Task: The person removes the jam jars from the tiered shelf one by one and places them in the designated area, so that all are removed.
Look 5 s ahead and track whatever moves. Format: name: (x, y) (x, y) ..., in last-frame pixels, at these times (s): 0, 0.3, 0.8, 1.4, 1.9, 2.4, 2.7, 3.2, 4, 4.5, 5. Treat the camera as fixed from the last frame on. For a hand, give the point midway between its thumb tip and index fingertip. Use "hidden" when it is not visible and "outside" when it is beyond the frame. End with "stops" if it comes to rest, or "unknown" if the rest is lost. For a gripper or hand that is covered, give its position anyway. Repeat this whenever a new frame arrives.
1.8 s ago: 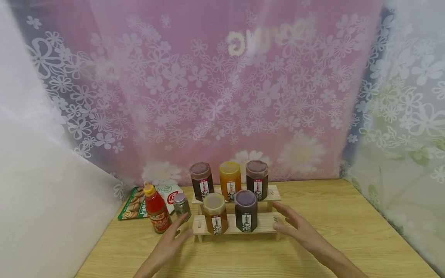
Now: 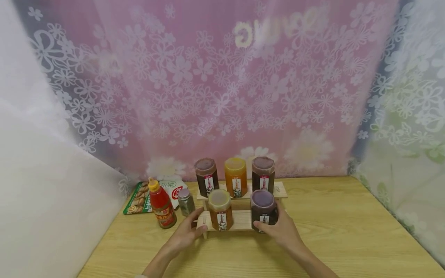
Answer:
dark jam jar with purple lid: (264, 211) (272, 213) (288, 214) (310, 208) (330, 202) (338, 201) (341, 202) (340, 205) stops
right hand: (266, 209) (274, 211) (289, 212) (312, 206) (331, 199) (341, 196) (344, 197) (345, 199) (347, 196) (349, 181) (323, 188)

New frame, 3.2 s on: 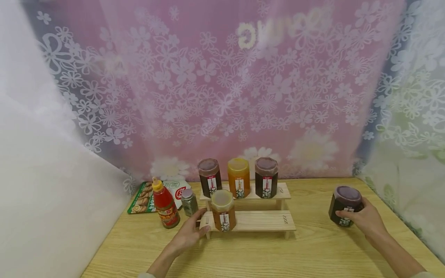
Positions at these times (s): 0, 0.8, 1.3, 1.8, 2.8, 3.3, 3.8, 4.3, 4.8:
right hand: (350, 201) (352, 198) (353, 182) (327, 189) (266, 214) (243, 212) (229, 211) (225, 210) (230, 213)

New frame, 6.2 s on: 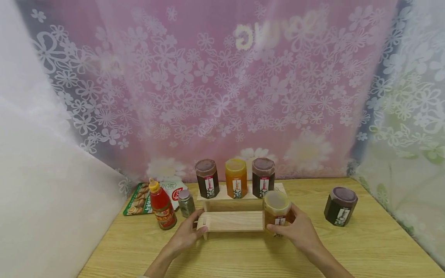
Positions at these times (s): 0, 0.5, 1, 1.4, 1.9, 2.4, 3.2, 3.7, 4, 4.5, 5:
amber jam jar with pale lid: (277, 213) (300, 206) (310, 205) (310, 208) (309, 205) stops
right hand: (276, 210) (299, 204) (310, 202) (310, 204) (309, 200) (310, 199) (310, 191) (293, 181) (277, 179) (267, 174) (267, 175)

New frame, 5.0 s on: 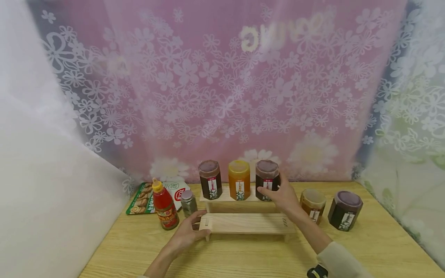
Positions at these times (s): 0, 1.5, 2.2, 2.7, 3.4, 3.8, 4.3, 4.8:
dark red jam jar with mauve lid: (267, 180) (283, 198) (309, 220) (336, 227) (357, 234) stops
right hand: (271, 177) (285, 194) (314, 213) (339, 220) (360, 226) stops

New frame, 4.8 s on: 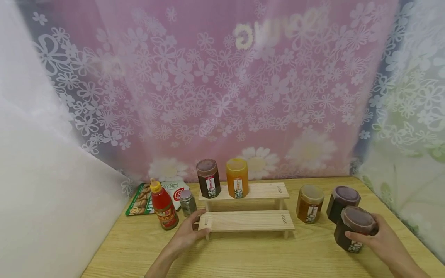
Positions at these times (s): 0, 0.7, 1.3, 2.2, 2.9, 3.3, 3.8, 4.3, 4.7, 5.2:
bright yellow-orange jam jar: (237, 178) (237, 178) (237, 178) (237, 178) (238, 178) (238, 178) (241, 181) (248, 187) (257, 191) (269, 197)
right hand: (360, 220) (359, 199) (325, 191) (267, 184) (242, 178) (239, 176) (242, 180) (248, 184) (256, 189) (268, 194)

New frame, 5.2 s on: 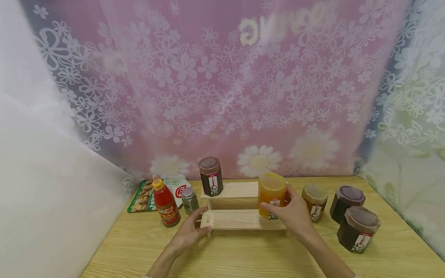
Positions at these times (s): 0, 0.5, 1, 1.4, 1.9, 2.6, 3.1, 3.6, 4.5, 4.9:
bright yellow-orange jam jar: (272, 196) (295, 208) (317, 219) (322, 225) (322, 229) (323, 229) (324, 228) stops
right hand: (271, 193) (295, 204) (318, 212) (322, 218) (323, 221) (323, 220) (325, 220) (325, 211) (287, 201) (261, 197)

